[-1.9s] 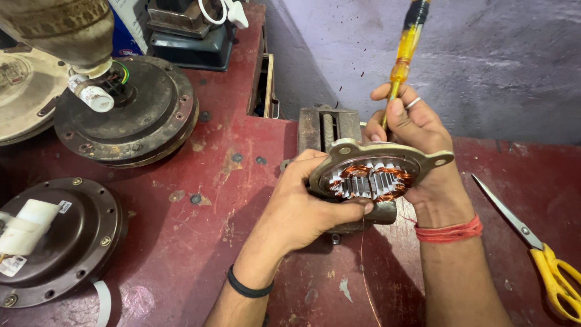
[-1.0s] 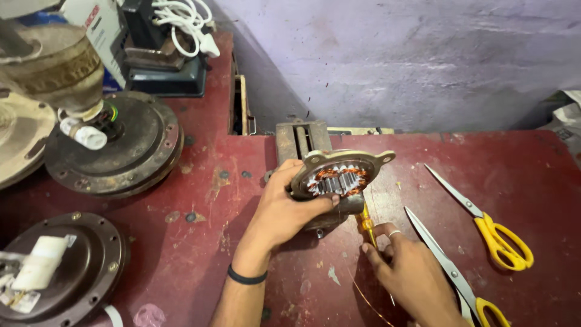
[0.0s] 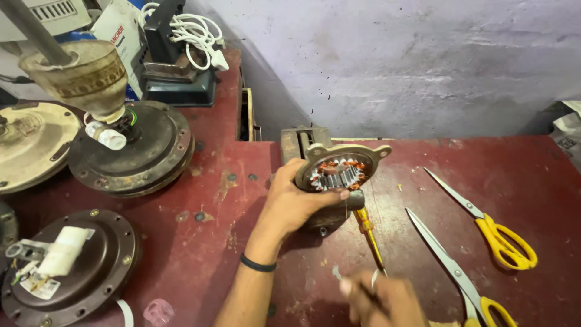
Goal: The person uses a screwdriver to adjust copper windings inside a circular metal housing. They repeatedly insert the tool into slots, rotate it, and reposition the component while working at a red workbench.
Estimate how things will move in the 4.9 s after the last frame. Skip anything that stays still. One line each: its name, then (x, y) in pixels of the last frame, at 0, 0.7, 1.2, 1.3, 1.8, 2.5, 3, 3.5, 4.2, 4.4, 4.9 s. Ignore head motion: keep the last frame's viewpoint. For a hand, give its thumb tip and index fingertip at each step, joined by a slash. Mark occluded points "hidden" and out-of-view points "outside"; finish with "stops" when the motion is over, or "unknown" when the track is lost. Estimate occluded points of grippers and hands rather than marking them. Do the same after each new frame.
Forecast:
thin copper wire strand: (346, 218) (339, 214) (364, 216) (365, 203) (338, 190) (343, 203) (333, 197) (343, 208) (343, 210) (327, 204) (334, 203)
left hand: (344, 196)/(332, 172) (344, 199)/(332, 177) (339, 205)/(333, 176) (335, 201)/(333, 175) (332, 202)/(328, 167) (325, 197)/(330, 164) (307, 192)/(323, 187) (306, 197)/(323, 180) (315, 198)/(324, 181) stops
right hand: (342, 279)/(347, 288) (331, 230)/(329, 230) (376, 227)/(373, 220) (376, 209)/(374, 201) (343, 191)/(349, 188) (346, 209)/(350, 198) (335, 197)/(340, 191) (346, 217)/(350, 205) (344, 217)/(347, 202) (331, 215)/(334, 199) (335, 211)/(339, 199)

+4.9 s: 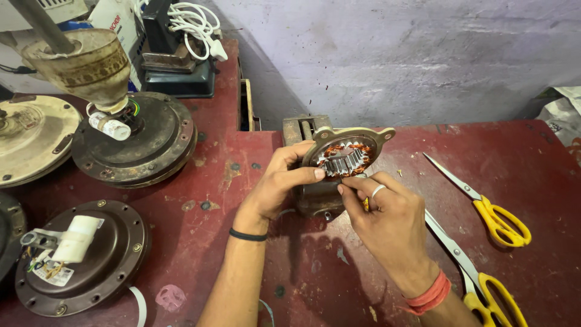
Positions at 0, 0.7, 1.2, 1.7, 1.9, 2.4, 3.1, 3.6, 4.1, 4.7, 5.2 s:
thin copper wire strand: (340, 181) (348, 182) (354, 181) (358, 187) (360, 188) (359, 191) (359, 198) hidden hidden hidden hidden
left hand: (318, 175)/(330, 163) (333, 176)/(334, 156) (336, 179)/(334, 158) (334, 178)/(334, 153) (333, 178)/(334, 154) (334, 179)/(336, 157) (338, 179)/(334, 157) (340, 177)/(338, 153) (341, 173)/(336, 137) (342, 173)/(334, 136) (336, 171)/(333, 138)
right hand: (342, 188)/(346, 177) (351, 189)/(355, 180) (358, 190)/(361, 183) (366, 204)/(367, 195) (370, 207)/(370, 198) (372, 211)/(370, 203) (369, 223)/(366, 215) (348, 178)/(370, 131) (347, 177)/(364, 128) (346, 173)/(359, 136) (344, 175)/(349, 139)

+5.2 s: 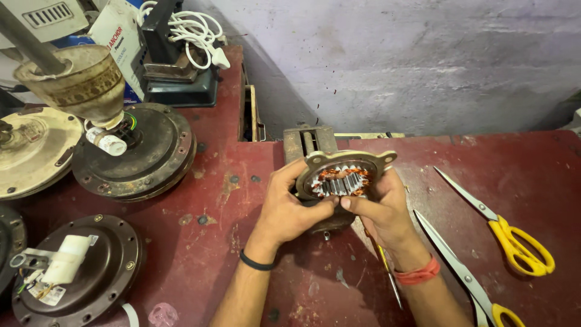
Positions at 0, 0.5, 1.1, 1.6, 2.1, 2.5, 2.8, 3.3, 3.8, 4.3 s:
thin copper wire strand: hidden (363, 285) hidden hidden hidden (353, 210) (347, 208) (355, 226) (356, 234) (361, 202)
left hand: (334, 198)/(331, 162) (335, 201)/(332, 168) (335, 204)/(335, 172) (335, 204)/(336, 174) (335, 209)/(337, 180) (335, 203)/(337, 177) (335, 204)/(338, 176) (335, 205)/(337, 176) (351, 207)/(342, 169) (330, 206)/(339, 169)
right hand: (344, 200)/(349, 161) (366, 257)/(371, 226) outside outside unknown

